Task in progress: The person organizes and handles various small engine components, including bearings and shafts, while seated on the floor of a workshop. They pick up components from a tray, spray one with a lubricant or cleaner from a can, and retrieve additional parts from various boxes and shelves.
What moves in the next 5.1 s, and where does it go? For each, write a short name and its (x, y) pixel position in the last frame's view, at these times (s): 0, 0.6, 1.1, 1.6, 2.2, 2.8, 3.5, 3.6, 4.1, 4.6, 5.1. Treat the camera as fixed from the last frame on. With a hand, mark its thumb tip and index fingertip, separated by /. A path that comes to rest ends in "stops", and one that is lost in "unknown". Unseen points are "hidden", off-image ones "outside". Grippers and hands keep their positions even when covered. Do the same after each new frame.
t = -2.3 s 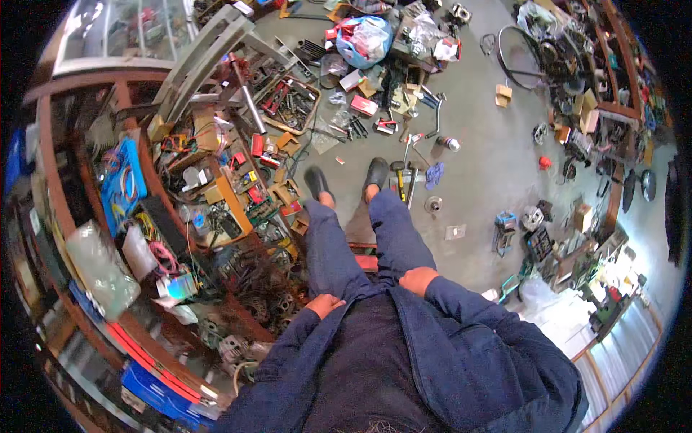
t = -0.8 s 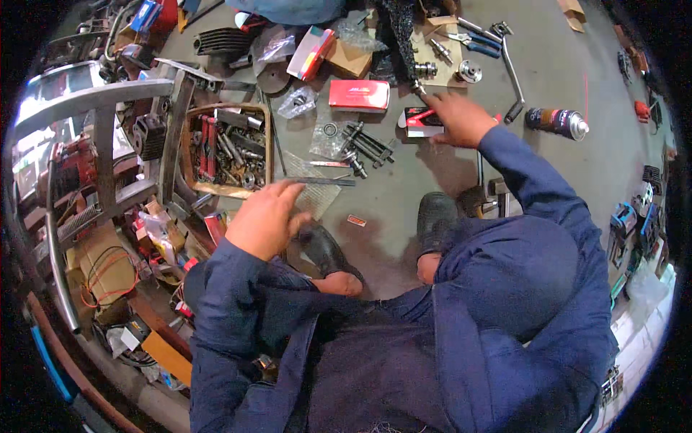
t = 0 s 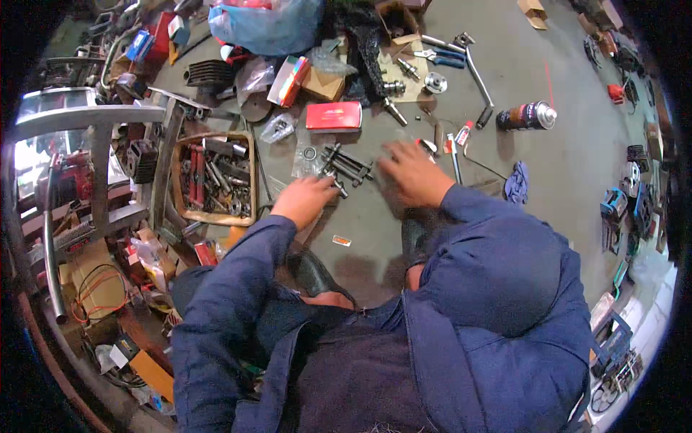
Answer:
small red, black and white carton: (425, 149) (414, 163) stops
steel camshaft with bearing: (336, 185) (331, 186) (303, 166) (353, 133) (443, 134) (549, 304) (534, 233) (529, 226) (534, 238) (577, 141) (525, 174)
left hand: (322, 197)/(332, 186) (322, 188)/(325, 182) (308, 167)/(300, 160) (356, 140)/(349, 125) (335, 80)/(338, 85) (520, 106)/(535, 95) (441, 267)/(469, 206) (404, 251)/(432, 195) (178, 269)/(171, 235) (205, 275)/(201, 269) (168, 255)/(167, 257)
right hand: (401, 180)/(384, 161) (402, 214)/(394, 204) (400, 215)/(390, 204) (354, 136)/(352, 121) (436, 147)/(440, 155) (554, 309)/(550, 307) (541, 228)/(545, 222) (534, 218)/(537, 213) (546, 217)/(541, 215) (564, 153)/(574, 113) (511, 186)/(505, 156)

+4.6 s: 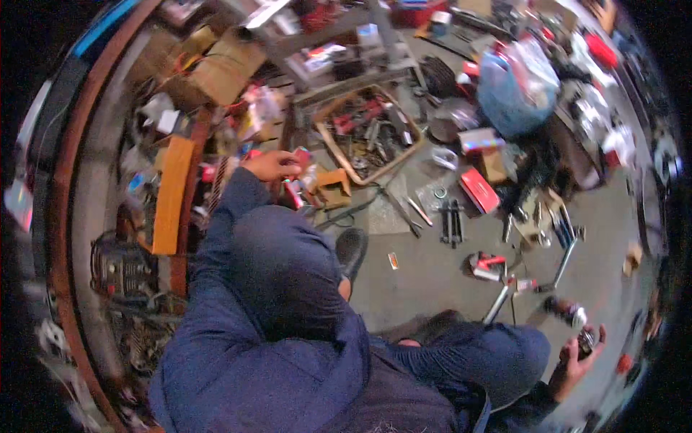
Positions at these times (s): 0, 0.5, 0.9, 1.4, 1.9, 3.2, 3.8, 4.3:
steel camshaft with bearing: (585, 343) (554, 319) (546, 327) (503, 206) (492, 234) (443, 230) (441, 224) (449, 233)
small clear plastic packet: hidden (266, 105) (259, 96) (264, 107) (279, 153) (425, 227) (332, 154) (312, 142)
left hand: (298, 169)/(296, 162) (273, 126)/(270, 126) (272, 92)/(270, 94) (256, 120)/(252, 119) (271, 150)/(275, 148) (412, 249)/(425, 237) (339, 167)/(335, 165) (310, 145)/(308, 144)
right hand: (574, 340)/(599, 324) (544, 317)/(559, 296) (546, 329)/(562, 300) (494, 226)/(498, 189) (473, 222)/(481, 225) (425, 224)/(431, 234) (433, 213)/(434, 212) (441, 218)/(441, 218)

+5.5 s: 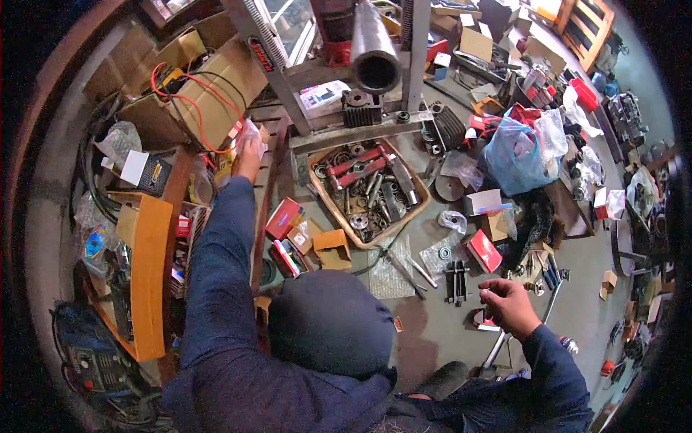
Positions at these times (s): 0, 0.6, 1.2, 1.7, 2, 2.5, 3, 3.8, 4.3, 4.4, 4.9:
steel camshaft with bearing: (490, 306) (490, 305) (489, 311) (488, 332) (486, 350) hidden hidden hidden (523, 302) (535, 296) (553, 297)
clear plastic bag: (250, 137) (249, 135) (249, 138) (396, 252) (538, 359) (531, 334) (536, 304) (527, 300) (515, 307) (511, 277) (228, 161)
left hand: (255, 146)/(255, 142) (257, 146)/(251, 134) (254, 140)/(249, 130) (384, 218)/(386, 214) (487, 329)/(493, 317) (492, 294)/(494, 287) (519, 300)/(510, 298) (503, 275)/(506, 266) (505, 278)/(500, 271) (488, 229)/(484, 223) (224, 171)/(230, 166)
right hand: (483, 292)/(480, 290) (482, 296)/(480, 292) (483, 302)/(479, 298) (462, 342)/(464, 309) (464, 357)/(474, 317) (503, 313)/(502, 311) (504, 309)/(513, 307) (516, 283)/(510, 283) (530, 287)/(525, 276) (538, 290)/(532, 274) (557, 280)/(550, 277)

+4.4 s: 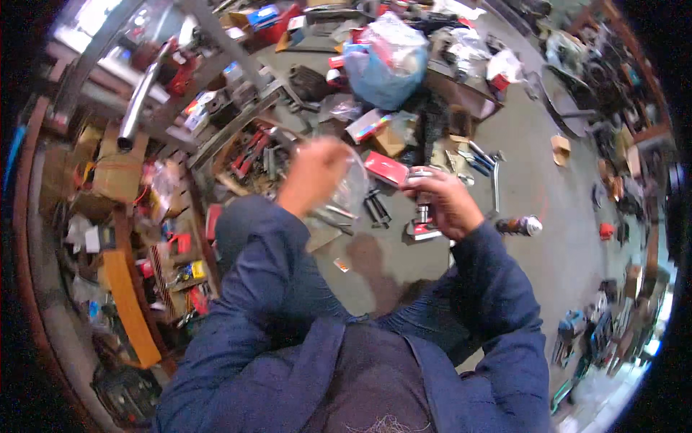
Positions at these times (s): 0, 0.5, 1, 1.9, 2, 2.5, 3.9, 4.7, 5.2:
steel camshaft with bearing: (422, 189) (457, 183) (474, 168) (516, 173) (519, 167) (515, 162) (501, 160) (479, 139) (469, 123)
clear plastic bag: (346, 184) (154, 203) (164, 177) hidden hidden hidden hidden hidden hidden
bubble wrap pouch: (402, 126) (402, 126) (402, 126) (440, 99) (448, 108) (483, 142) (472, 128) (475, 124) (470, 121)
left hand: (332, 152)/(329, 148) (155, 211)/(158, 205) (229, 158)/(242, 153) (419, 99)/(424, 101) (425, 104)/(433, 106) (476, 145)/(462, 121) (482, 154)/(482, 145) (472, 139)/(482, 138) (456, 129)/(456, 121)
right hand: (417, 182)/(411, 171) (451, 164)/(444, 164) (471, 155)/(465, 153) (506, 157)/(501, 159) (502, 155)/(504, 155) (492, 157)/(508, 150) (491, 152)/(497, 155) (488, 159)/(485, 139) (477, 137)/(493, 131)

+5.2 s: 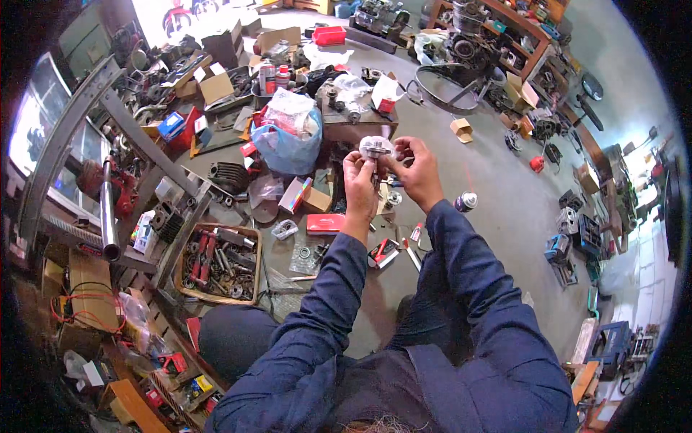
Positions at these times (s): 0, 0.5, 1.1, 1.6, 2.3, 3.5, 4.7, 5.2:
steel camshaft with bearing: (375, 150) (389, 171) (445, 179) (418, 162) (365, 174) (354, 168) (369, 182) (513, 218)
aerosol can with red straw: (465, 202) (465, 202) (465, 202) (465, 202) (459, 199) (404, 209) (513, 239) (500, 246)
bubble wrap pouch: (375, 148) (390, 166) (444, 169) (423, 160) (366, 170) (354, 163) (371, 179) (514, 219)
left hand: (368, 160)/(364, 154) (379, 167)/(378, 167) (404, 146)/(410, 155) (409, 147)/(419, 149) (342, 151)/(361, 152) (323, 143)/(350, 142) (368, 172)/(371, 174) (508, 231)/(515, 205)
right hand: (386, 157)/(396, 146) (404, 158)/(405, 156) (466, 159)/(464, 154) (494, 167)/(493, 158) (457, 194)/(479, 184) (400, 223)/(407, 181) (510, 236)/(534, 236) (524, 241)/(542, 228)

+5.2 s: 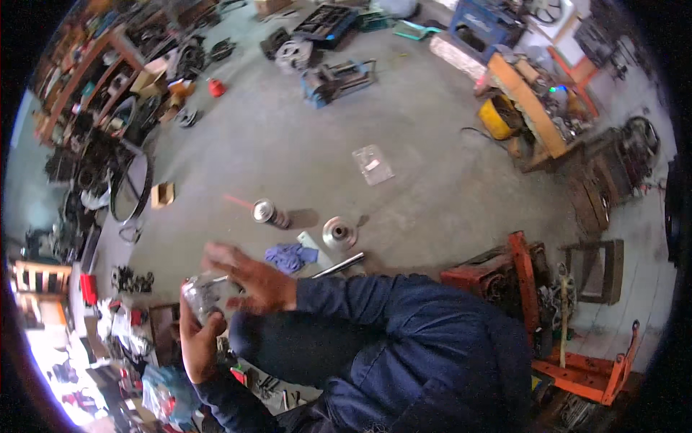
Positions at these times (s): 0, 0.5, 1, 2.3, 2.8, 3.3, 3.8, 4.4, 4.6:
steel camshaft with bearing: (205, 296) (345, 164) hidden hidden hidden hidden hidden hidden hidden
bubble wrap pouch: (206, 293) (345, 162) hidden hidden hidden hidden hidden hidden hidden
short steel shaft: (236, 352) (236, 352) (236, 352) (236, 352) (236, 352) (236, 352) (237, 337) outside outside
left hand: (217, 315)/(192, 283) (295, 257)/(292, 220) (197, 339)/(195, 327) outside outside (296, 432)/(290, 429) outside outside outside
right hand: (229, 296)/(216, 254) (365, 140)/(344, 151) (547, 115)/(545, 118) (270, 334)/(245, 311) (250, 362)/(238, 349) (212, 357)/(208, 348) (243, 334)/(240, 325) (203, 426)/(204, 418) outside

